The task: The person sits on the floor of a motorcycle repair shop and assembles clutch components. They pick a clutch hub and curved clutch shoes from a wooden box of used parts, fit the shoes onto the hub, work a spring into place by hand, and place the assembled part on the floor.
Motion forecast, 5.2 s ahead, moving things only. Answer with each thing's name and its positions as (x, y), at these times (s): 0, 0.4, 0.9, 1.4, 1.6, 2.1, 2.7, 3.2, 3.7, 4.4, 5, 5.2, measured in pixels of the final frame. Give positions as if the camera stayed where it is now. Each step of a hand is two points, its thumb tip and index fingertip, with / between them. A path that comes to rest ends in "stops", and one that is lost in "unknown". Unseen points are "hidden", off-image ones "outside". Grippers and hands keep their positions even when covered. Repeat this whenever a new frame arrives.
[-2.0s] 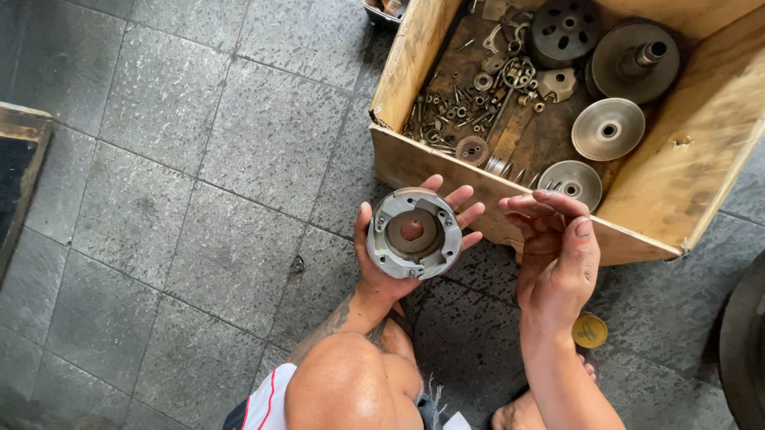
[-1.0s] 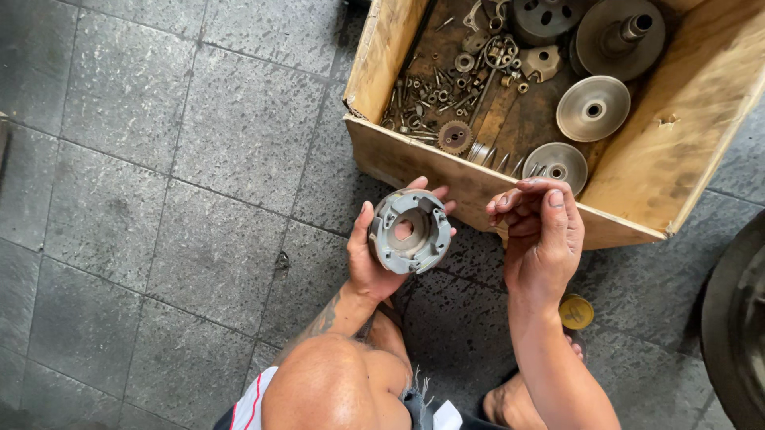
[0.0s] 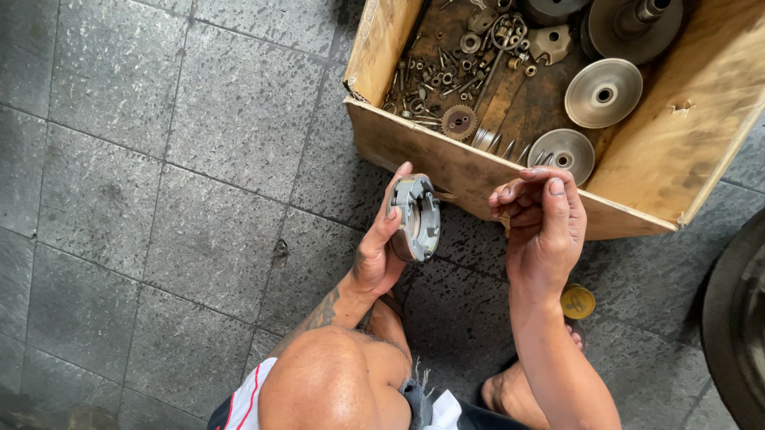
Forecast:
round metal clutch assembly with curved shoes: (414, 219) (415, 220) (397, 230) (396, 229) (395, 227) (395, 227) (420, 236) (430, 245) (428, 244) (425, 244) (405, 221) (405, 219)
left hand: (396, 211)/(407, 168) (393, 205)/(411, 168) (357, 192)/(426, 173) (361, 193)/(426, 177) (362, 193)/(425, 177) (365, 191)/(427, 177) (383, 200)/(434, 191) (415, 218)/(443, 202) (411, 219)/(441, 203) (407, 216)/(440, 198) (371, 191)/(409, 193) (370, 191)/(410, 194)
right hand: (559, 183)/(530, 182) (560, 184)/(530, 183) (571, 189)/(539, 192) (567, 187)/(535, 191) (568, 187)/(535, 191) (567, 187)/(534, 191) (440, 229)/(447, 194) (449, 234)/(446, 201) (448, 235)/(441, 200) (448, 233)/(443, 197) (435, 217)/(429, 212) (426, 226)/(423, 212)

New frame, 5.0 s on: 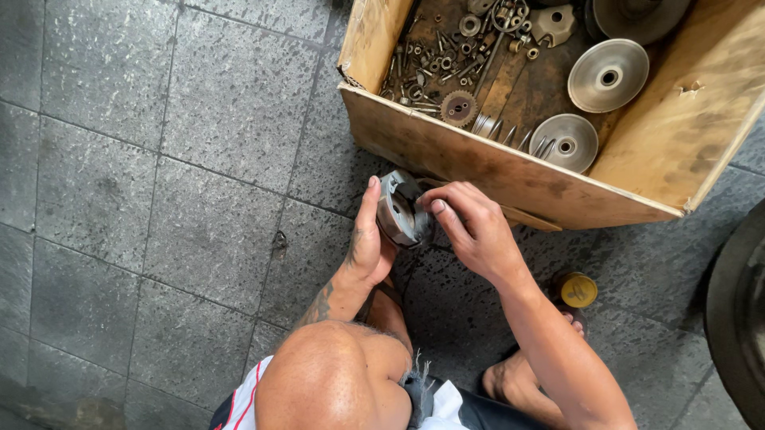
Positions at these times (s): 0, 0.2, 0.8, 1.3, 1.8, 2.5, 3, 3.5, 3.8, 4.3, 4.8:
round metal clutch assembly with curved shoes: (403, 210) (404, 209) (430, 201) (393, 233) (393, 250) (372, 240) (423, 229) (428, 238) (420, 236) (428, 250) (426, 250)
left hand: (369, 180)/(407, 182) (368, 180)/(408, 183) (378, 172)/(423, 168) (354, 179)/(383, 205) (366, 186)/(383, 220) (369, 178)/(395, 207) (396, 187)/(420, 209) (375, 182)/(399, 225) (389, 174)/(406, 213) (408, 188)/(416, 226) (407, 193)/(405, 231)
right hand: (433, 206)/(428, 201) (424, 215)/(422, 201) (456, 217)/(442, 199) (425, 228)/(423, 246) (420, 259)/(419, 266) (386, 292)/(387, 256) (452, 202)/(441, 221) (485, 213)/(455, 248) (478, 216)/(455, 233) (457, 208)/(455, 228) (467, 211)/(456, 233)

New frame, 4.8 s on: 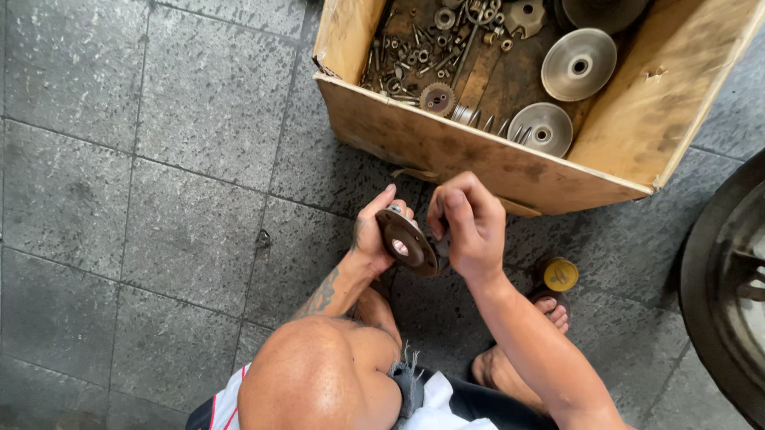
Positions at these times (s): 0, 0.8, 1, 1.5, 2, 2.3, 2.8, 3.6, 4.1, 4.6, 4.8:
round metal clutch assembly with curved shoes: (410, 240) (404, 244) (407, 239) (379, 221) (385, 220) (400, 214) (399, 214) (394, 222) (398, 225) stops
left hand: (389, 186)/(389, 223) (382, 186)/(382, 230) (382, 187)/(383, 226) (352, 176)/(354, 214) (359, 191)/(365, 211) (351, 170)/(383, 192) (359, 169)/(387, 198) (340, 174)/(372, 207) (353, 169)/(379, 209) (351, 176)/(374, 216) (362, 178)/(382, 216)
right hand: (447, 197)/(438, 220) (463, 250)/(440, 259) (462, 209)/(439, 218) (404, 224)/(402, 221) (429, 212)/(412, 226) (437, 205)/(426, 226) (450, 230)/(434, 244) (434, 200)/(424, 229) (443, 207)/(431, 240) (441, 203)/(426, 237) (457, 233)/(437, 251)

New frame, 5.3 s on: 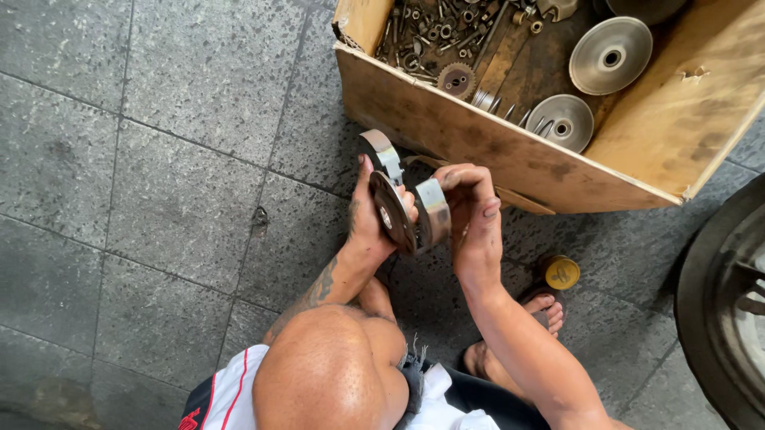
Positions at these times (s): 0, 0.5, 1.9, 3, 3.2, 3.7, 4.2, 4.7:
round metal clutch assembly with curved shoes: (402, 205) (434, 181) (387, 187) (386, 195) (385, 196) (386, 199) (384, 203) (396, 220)
left hand: (358, 162)/(387, 193) (395, 181)/(402, 162) (350, 138)/(381, 160) (335, 137)/(370, 165) (326, 145)/(367, 167) (326, 150)/(366, 169) (318, 155)/(360, 175) (362, 218)/(375, 210)
right hand: (490, 210)/(444, 196) (503, 177)/(456, 193) (424, 240)/(412, 240) (456, 235)/(433, 254) (462, 232)/(433, 252) (478, 232)/(443, 253) (478, 224)/(451, 249) (449, 199)/(437, 191)

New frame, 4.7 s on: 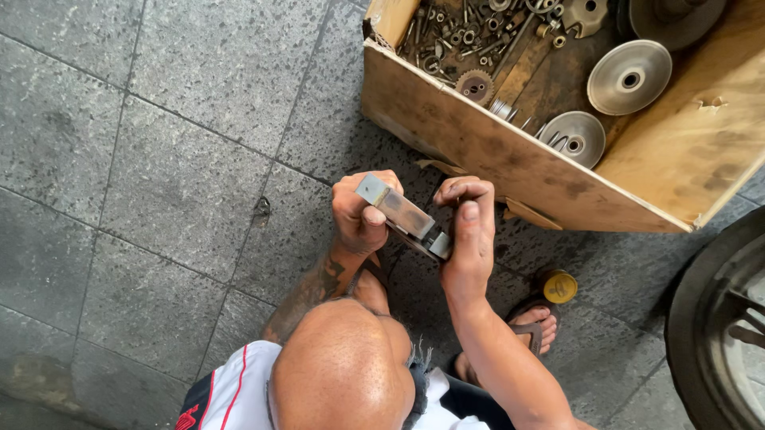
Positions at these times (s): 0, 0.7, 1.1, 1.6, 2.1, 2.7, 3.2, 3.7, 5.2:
round metal clutch assembly with curved shoes: (406, 223) (412, 207) (401, 196) (405, 223) (434, 253) (444, 258) (437, 241) (359, 215) (438, 193)
left hand: (375, 219)/(384, 211) (415, 180)/(397, 182) (364, 132)/(387, 174) (347, 200)/(359, 197) (463, 345)/(415, 268) (475, 329)/(433, 257) (441, 274)/(415, 231) (281, 140)/(352, 189) (394, 170)/(445, 171)
right hand: (463, 206)/(450, 197) (439, 239)/(423, 191) (484, 220)/(461, 239) (509, 218)/(483, 246) (520, 240)/(485, 260) (529, 244)/(489, 251) (494, 235)/(466, 224) (452, 196)/(427, 167) (523, 201)/(503, 158)

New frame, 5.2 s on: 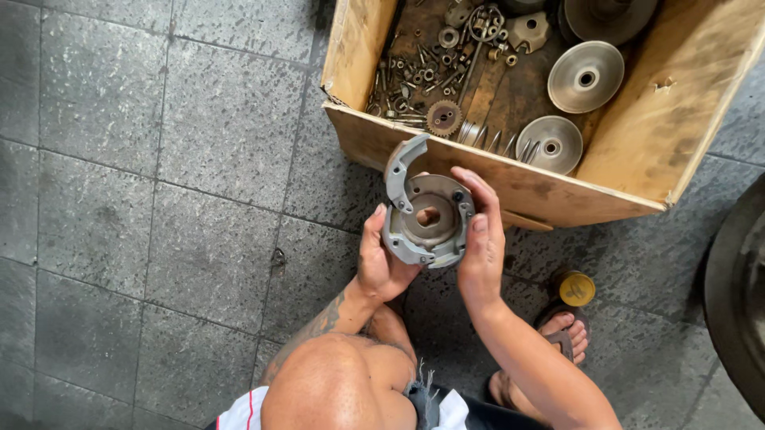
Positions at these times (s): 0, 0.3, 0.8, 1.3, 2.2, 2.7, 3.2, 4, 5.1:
round metal clutch assembly with curved shoes: (427, 216) (438, 230) (421, 242) (413, 271) (439, 213) (427, 204) stops
dark clutch bell with oval holes: (525, 4) (525, 4) (525, 4) (525, 4) (525, 4) (525, 4) (525, 4) outside outside
left hand: (381, 203)/(430, 195) (397, 201)/(441, 201) (389, 195)/(427, 201) (387, 217)/(406, 223) (432, 238)/(430, 231) (417, 241)/(419, 215) (419, 246)/(420, 203) (424, 226)/(430, 184) (418, 232)/(428, 201)
right hand: (489, 210)/(470, 174) (518, 212)/(481, 138) (526, 200)/(475, 168) (428, 239)/(408, 225) (519, 78)/(539, 78) (459, 135)/(461, 122) (475, 80)/(468, 59) (517, 40)/outside outside

